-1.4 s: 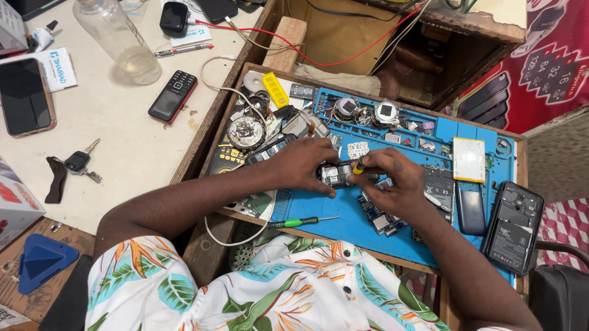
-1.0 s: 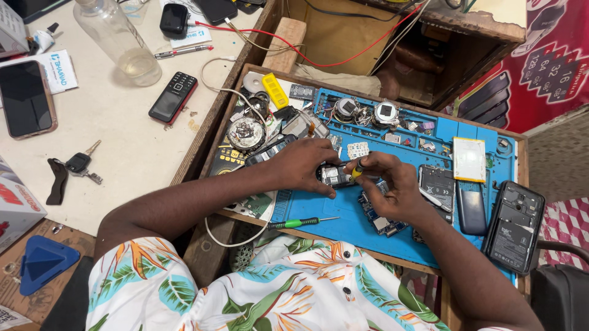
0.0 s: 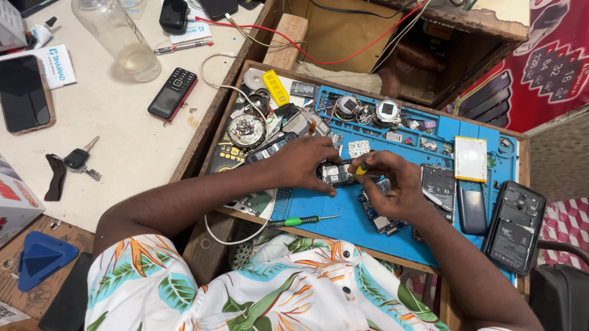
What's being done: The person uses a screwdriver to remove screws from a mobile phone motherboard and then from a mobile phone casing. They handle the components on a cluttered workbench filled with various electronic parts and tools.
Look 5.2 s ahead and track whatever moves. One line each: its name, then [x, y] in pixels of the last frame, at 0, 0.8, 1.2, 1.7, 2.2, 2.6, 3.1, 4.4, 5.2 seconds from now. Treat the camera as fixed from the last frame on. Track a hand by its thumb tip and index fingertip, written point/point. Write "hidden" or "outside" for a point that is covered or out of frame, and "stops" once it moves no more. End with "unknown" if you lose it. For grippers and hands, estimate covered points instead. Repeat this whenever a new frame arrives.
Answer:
right hand: [361, 178]/[369, 158] [362, 175]/[374, 155] [357, 180]/[366, 163] [353, 180]/[367, 162] [353, 181]/[362, 159] [352, 182]/[361, 160] [350, 184]/[362, 160] [352, 179]/[365, 158] [352, 179]/[365, 158]

